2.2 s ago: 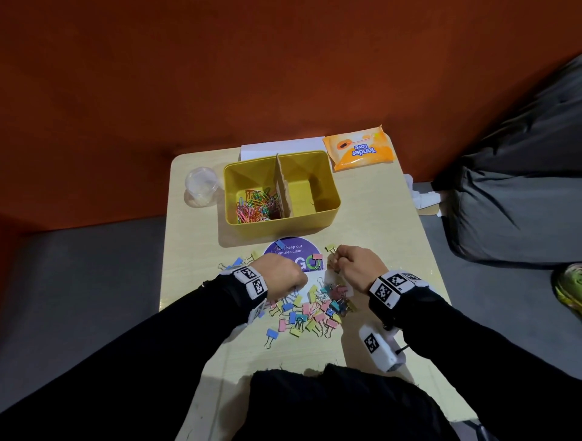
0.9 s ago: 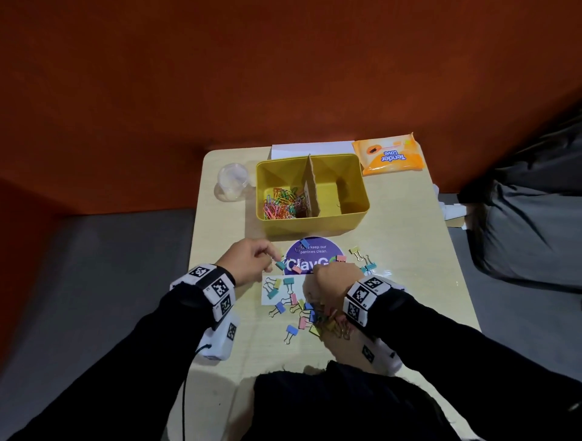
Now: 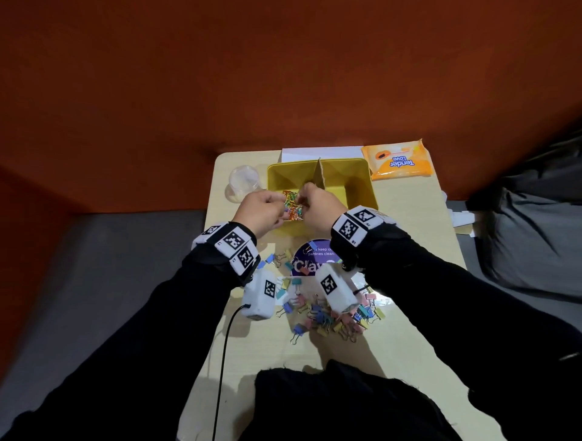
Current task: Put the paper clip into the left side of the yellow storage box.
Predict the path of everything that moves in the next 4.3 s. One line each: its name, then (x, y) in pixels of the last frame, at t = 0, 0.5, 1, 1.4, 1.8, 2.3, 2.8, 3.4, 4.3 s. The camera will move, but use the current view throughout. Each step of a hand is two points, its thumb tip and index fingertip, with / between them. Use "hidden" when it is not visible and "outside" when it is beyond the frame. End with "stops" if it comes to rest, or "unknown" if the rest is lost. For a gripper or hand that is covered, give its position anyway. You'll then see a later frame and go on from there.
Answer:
left hand: (278, 207)/(286, 198) (286, 207)/(297, 203) (332, 280)/(336, 278) (325, 298)/(329, 290) (336, 293)/(337, 294) (348, 297)/(344, 288) (327, 279)/(328, 282) (343, 303)/(337, 307) (337, 301)/(336, 302)
right hand: (305, 208)/(298, 198) (316, 208)/(305, 197) (379, 272)/(373, 268) (377, 281)/(372, 274) (384, 282)/(381, 283) (388, 281)/(389, 280) (377, 287)/(380, 286) (395, 292)/(378, 292) (375, 309)/(379, 309)

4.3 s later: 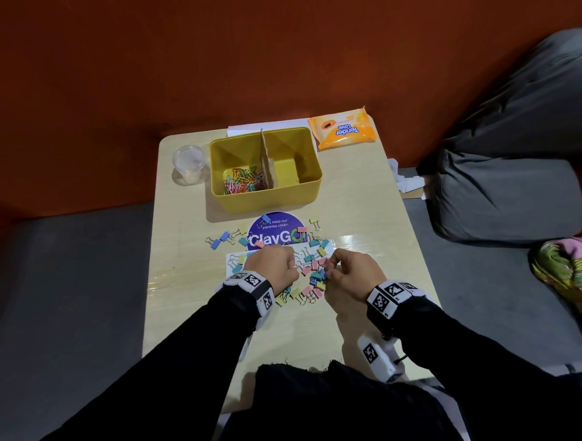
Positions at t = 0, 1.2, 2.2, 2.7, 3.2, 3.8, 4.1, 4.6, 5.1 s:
left hand: (293, 268)/(291, 268) (235, 265)/(253, 268) (233, 176)/(239, 169) (243, 180)/(246, 175) (309, 258)/(300, 260) (314, 291)/(324, 274) (307, 287)/(308, 283) (284, 269)/(288, 261) (272, 264)/(280, 257)
right hand: (329, 270)/(332, 269) (308, 277)/(301, 275) (267, 175)/(250, 178) (306, 173)/(298, 171) (339, 267)/(337, 266) (328, 280)/(324, 265) (342, 273)/(334, 262) (339, 274)/(332, 262) (320, 259)/(312, 236)

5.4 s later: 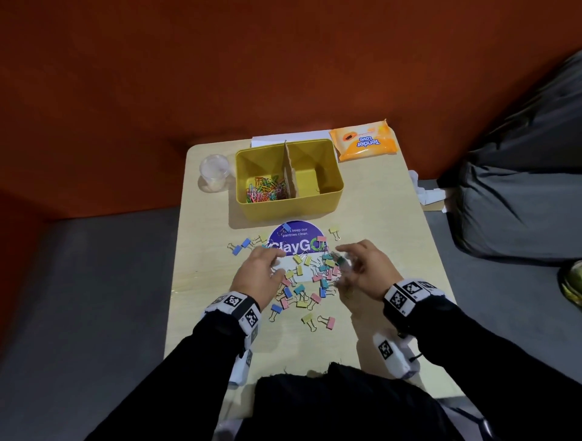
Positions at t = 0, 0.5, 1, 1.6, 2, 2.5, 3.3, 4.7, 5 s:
left hand: (281, 267)/(284, 252) (251, 222)/(255, 192) (251, 222)/(255, 193) (259, 232)/(255, 195) (263, 236)/(256, 195) (269, 240)/(256, 196) stops
right hand: (341, 273)/(336, 248) (334, 270)/(329, 242) (338, 267)/(329, 252) (333, 212)/(334, 213) (342, 209)/(338, 200) (335, 257)/(334, 255) (331, 258)/(335, 250) (325, 261)/(325, 248) (318, 266)/(323, 251)

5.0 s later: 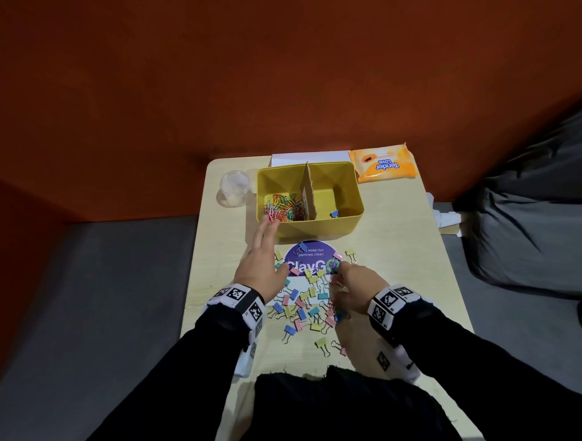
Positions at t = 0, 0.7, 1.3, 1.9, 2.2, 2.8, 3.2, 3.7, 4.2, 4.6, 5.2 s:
right hand: (333, 289)/(339, 273) (328, 279)/(340, 270) (342, 197)/(345, 199) (333, 246)/(339, 247) (340, 271)/(327, 246) (342, 267)/(338, 254) (352, 272)/(343, 264) (362, 276)/(363, 277) (332, 265)/(344, 258) (343, 260)/(347, 264) (336, 256)/(333, 252)

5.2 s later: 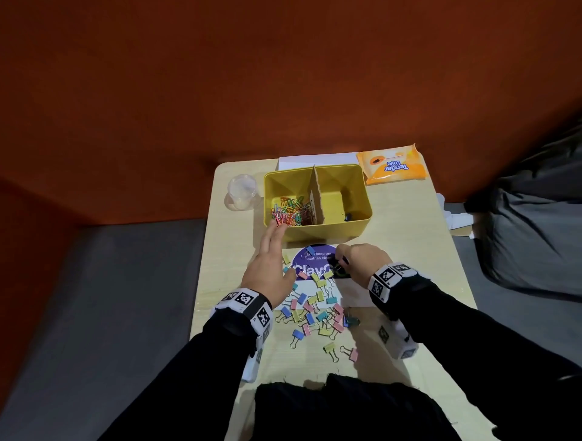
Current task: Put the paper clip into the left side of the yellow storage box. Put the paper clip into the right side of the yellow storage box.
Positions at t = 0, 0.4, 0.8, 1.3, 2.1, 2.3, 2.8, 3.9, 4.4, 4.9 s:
left hand: (293, 269)/(283, 223) (293, 268)/(284, 224) (293, 269)/(284, 225) (294, 270)/(284, 224) (296, 269)/(284, 223) (293, 267)/(284, 222) (272, 295)/(273, 284) (280, 298)/(277, 291) (275, 301)/(274, 294) (316, 259)/(325, 259)
right hand: (344, 260)/(341, 256) (331, 248)/(333, 245) (339, 218)/(338, 197) (339, 322)/(331, 301) (336, 305)/(338, 292) (344, 297)/(340, 292) (348, 305)/(355, 295) (371, 313)/(371, 312) (379, 314)/(377, 315) (357, 317)/(353, 314)

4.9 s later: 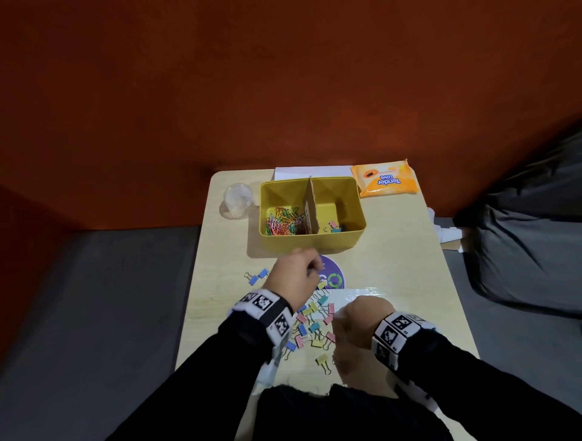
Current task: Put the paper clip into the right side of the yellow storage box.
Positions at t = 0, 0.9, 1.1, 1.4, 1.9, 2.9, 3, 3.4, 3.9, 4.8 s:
teal binder clip: hidden (336, 210) (322, 207) stops
left hand: (310, 269)/(319, 269) (325, 218)/(326, 214) (313, 220)/(314, 220) (280, 269)/(280, 273) (257, 284)/(259, 274) (264, 289)/(262, 289) (266, 288)/(264, 288) (252, 276)/(262, 279) (271, 281)/(265, 277) (265, 296)/(266, 292)
right hand: (350, 329)/(345, 326) (337, 218)/(342, 215) (339, 228)/(341, 216) (331, 288)/(325, 285) (323, 315)/(320, 300) (332, 310)/(326, 303) (332, 309)/(325, 301) (345, 292)/(342, 296) (324, 286)/(325, 272) (341, 282)/(340, 289)

